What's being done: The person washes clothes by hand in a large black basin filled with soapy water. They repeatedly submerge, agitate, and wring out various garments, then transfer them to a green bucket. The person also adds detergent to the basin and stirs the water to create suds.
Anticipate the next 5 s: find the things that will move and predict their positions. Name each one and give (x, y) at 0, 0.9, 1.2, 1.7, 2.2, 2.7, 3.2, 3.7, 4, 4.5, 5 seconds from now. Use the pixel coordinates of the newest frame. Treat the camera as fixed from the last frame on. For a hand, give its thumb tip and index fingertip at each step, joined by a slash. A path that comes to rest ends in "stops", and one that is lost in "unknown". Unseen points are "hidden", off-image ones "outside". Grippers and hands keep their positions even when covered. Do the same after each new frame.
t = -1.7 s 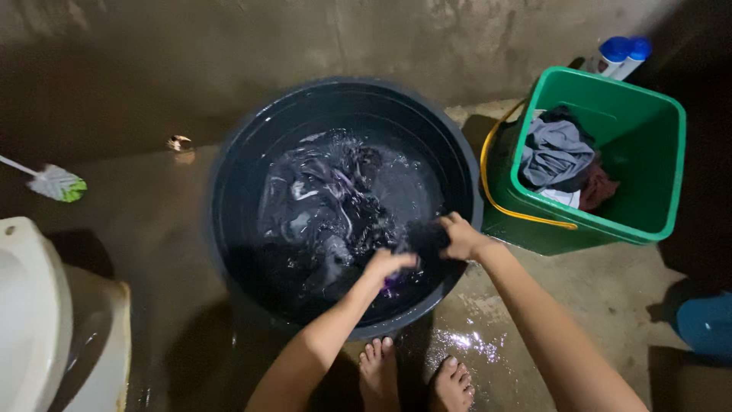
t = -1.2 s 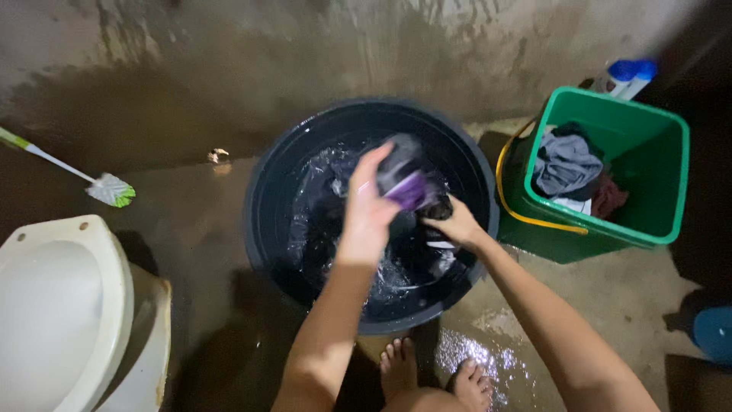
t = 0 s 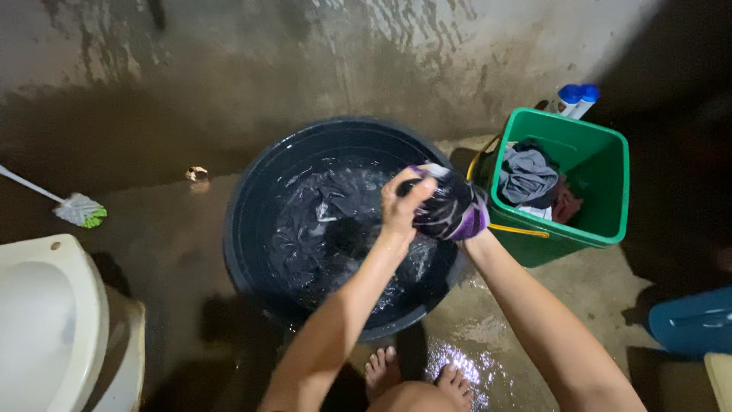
black and purple patterned garment with white drawstring: (448, 206) (589, 164) (545, 184) (563, 192) (567, 190) (549, 195) stops
large dark gray garment: (318, 223) (318, 223) (318, 223) (318, 223) (318, 223) (318, 223) (340, 236) (389, 234) (396, 204) (392, 243) (432, 200)
left hand: (429, 187)/(431, 178) (626, 140)/(629, 101) (502, 207)/(471, 168) (462, 203)/(459, 199) (477, 144)/(477, 139) (436, 197)/(430, 183) (388, 280)/(380, 255) (463, 223)/(452, 224) (368, 201)/(360, 203) (392, 276)/(388, 270) (417, 172)/(428, 178)
right hand: (422, 208)/(417, 188) (572, 181)/(557, 178) (547, 193)/(539, 189) (515, 203)/(518, 204) (520, 202)/(524, 197) (481, 232)/(473, 219) (422, 236)/(422, 232) (439, 213)/(429, 212) (429, 182)/(428, 181) (419, 256)/(420, 229) (421, 233)/(420, 207)

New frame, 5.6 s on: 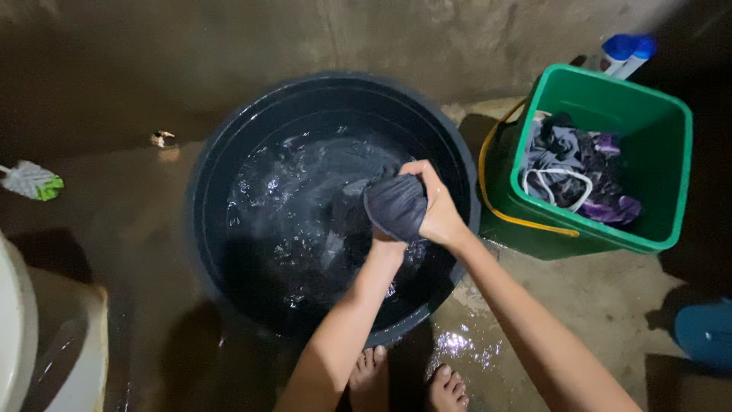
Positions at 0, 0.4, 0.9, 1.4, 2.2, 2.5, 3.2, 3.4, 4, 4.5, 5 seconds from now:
large dark gray garment: (397, 206) (450, 169) (465, 219) (552, 142) (600, 158) stops
small gray and black garment: (343, 235) (343, 235) (343, 235) (343, 235) (343, 235) (425, 244) (418, 196) (383, 199) (456, 230) (413, 211) (399, 239)
left hand: (384, 191)/(407, 182) (380, 171)/(389, 168) (484, 290)/(473, 280) (537, 101)/(538, 113) (392, 278)/(385, 256) (423, 226)/(423, 231) (384, 194)/(376, 200) (380, 231)/(375, 220) (475, 226)/(460, 225) (396, 189)/(393, 191) (388, 268)/(392, 259)
right hand: (391, 205)/(406, 171) (498, 140)/(470, 127) (444, 205)/(442, 207) (590, 147)/(569, 133) (440, 219)/(430, 222) (439, 211)/(425, 223) (455, 175)/(447, 175) (444, 217)/(438, 206) (457, 203)/(430, 204) (435, 191)/(434, 198) (418, 241)/(414, 212)

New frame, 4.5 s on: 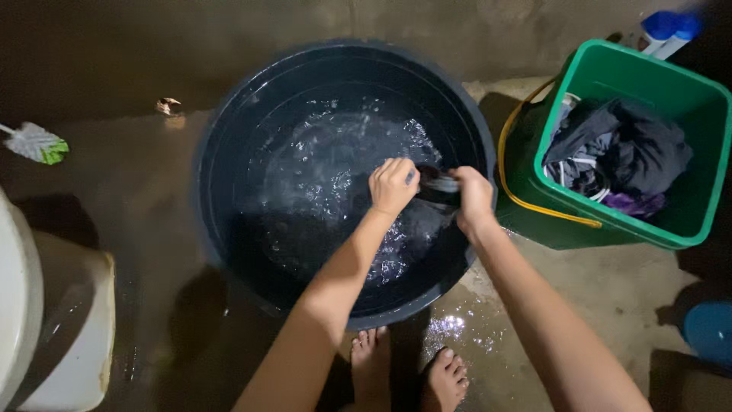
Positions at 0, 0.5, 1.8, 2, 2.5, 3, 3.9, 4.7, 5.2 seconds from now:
small gray and black garment: (436, 187) (416, 216) (494, 157) (542, 181) (637, 160) (637, 160) (637, 160) hidden hidden
large black basin: (344, 185) (344, 185) (344, 185) (344, 185) (344, 185) (357, 180) (336, 182) (124, 264) (6, 276)
left hand: (415, 163)/(413, 165) (402, 245)/(406, 236) (505, 133)/(498, 144) (574, 178)/(564, 176) (506, 180)/(478, 145) (505, 207)/(478, 161) (483, 185)/(479, 185) (295, 205)/(289, 180) (238, 187)/(223, 172)
right hand: (457, 166)/(456, 173) (435, 219)/(432, 188) (493, 132)/(482, 130) (522, 142)/(509, 145) (626, 152)/(684, 170) (578, 172)/(628, 131) (487, 177)/(484, 191) (279, 158)/(327, 171) (219, 147)/(280, 151)

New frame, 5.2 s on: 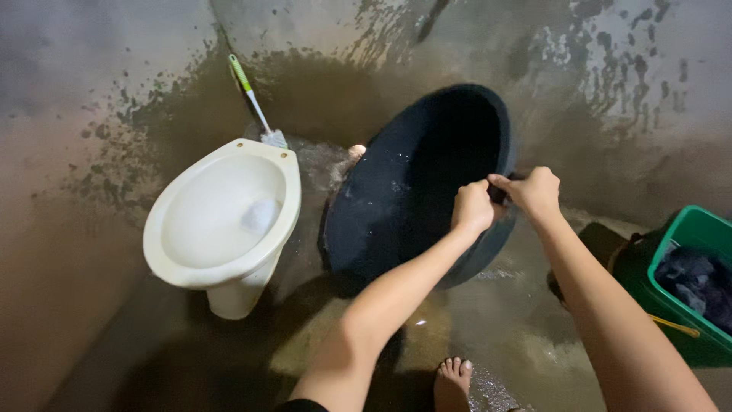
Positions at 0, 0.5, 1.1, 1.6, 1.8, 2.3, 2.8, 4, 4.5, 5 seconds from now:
large black basin: (417, 192) (406, 200) (547, 215) (562, 231) (513, 212) (489, 233) (541, 207) stops
left hand: (508, 200)/(493, 192) (486, 171)/(495, 179) (507, 155)/(520, 155) (532, 153)/(534, 163) (579, 163)/(559, 170) (494, 147)/(492, 146) outside outside (437, 144)/(430, 144) outside
right hand: (492, 180)/(521, 194) (480, 171)/(495, 157) (499, 142)/(511, 129) (535, 129)/(549, 122) (587, 142)/(583, 136) (596, 220)/(601, 229) (564, 136)/(580, 102) (570, 131)/(585, 95) (584, 154)/(596, 120) (580, 71)/(596, 40)

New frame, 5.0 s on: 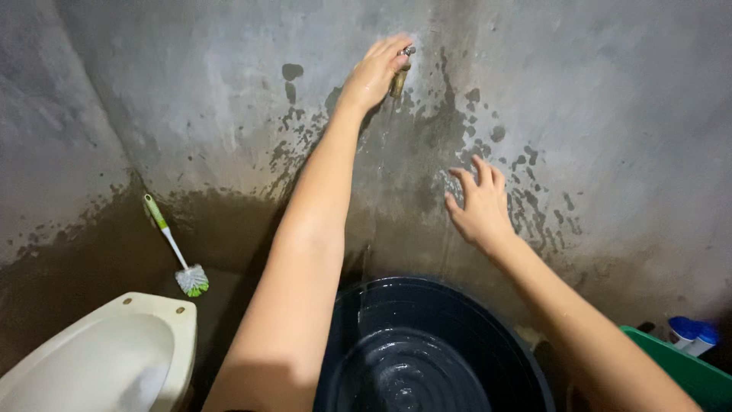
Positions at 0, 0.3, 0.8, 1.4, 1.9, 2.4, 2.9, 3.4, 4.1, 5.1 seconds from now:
left hand: (403, 60)/(407, 41) (412, 65)/(423, 62) (399, 88)/(383, 67) (405, 411)/(402, 401) outside outside (545, 404)/(533, 390) outside outside outside
right hand: (448, 198)/(454, 171) (457, 177)/(461, 157) (447, 224)/(451, 199) (467, 294)/(467, 263) (503, 334)/(508, 304) (567, 406)/(571, 375) outside outside outside outside

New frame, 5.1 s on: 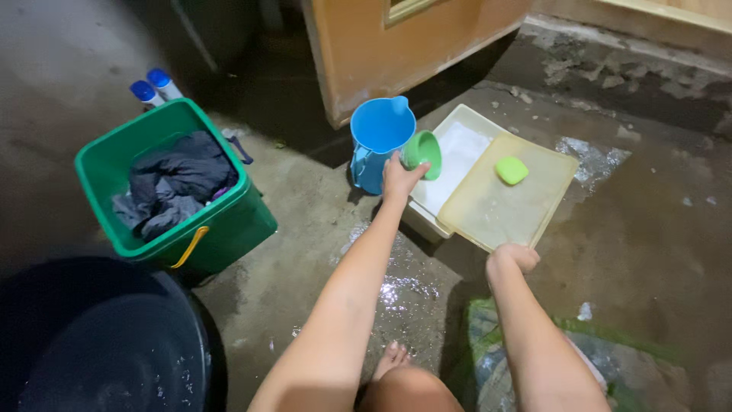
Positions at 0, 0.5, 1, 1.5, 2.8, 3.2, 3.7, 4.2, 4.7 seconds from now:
small green bowl: (422, 154) (430, 178) (439, 195) (441, 166) (377, 160) (384, 172) (373, 173) (373, 177) (373, 179)
beige rectangular container lid: (509, 192) (515, 189) (513, 187) (515, 188) (457, 169) (461, 161) (460, 168) stops
lime green soap bar: (511, 171) (513, 160) (512, 158) (513, 159) (443, 146) (452, 130) (463, 117) (462, 113) (450, 114)
left hand: (429, 166)/(406, 154) (424, 185)/(428, 171) (443, 200)/(426, 190) (430, 173)/(427, 180) (366, 173)/(370, 177) (370, 178)/(373, 183) (360, 180)/(363, 187) stops
right hand: (525, 247)/(524, 242) (545, 245)/(544, 241) (544, 244)/(543, 241) (547, 244)/(543, 242) (455, 214)/(478, 217) (473, 213)/(470, 210) stops

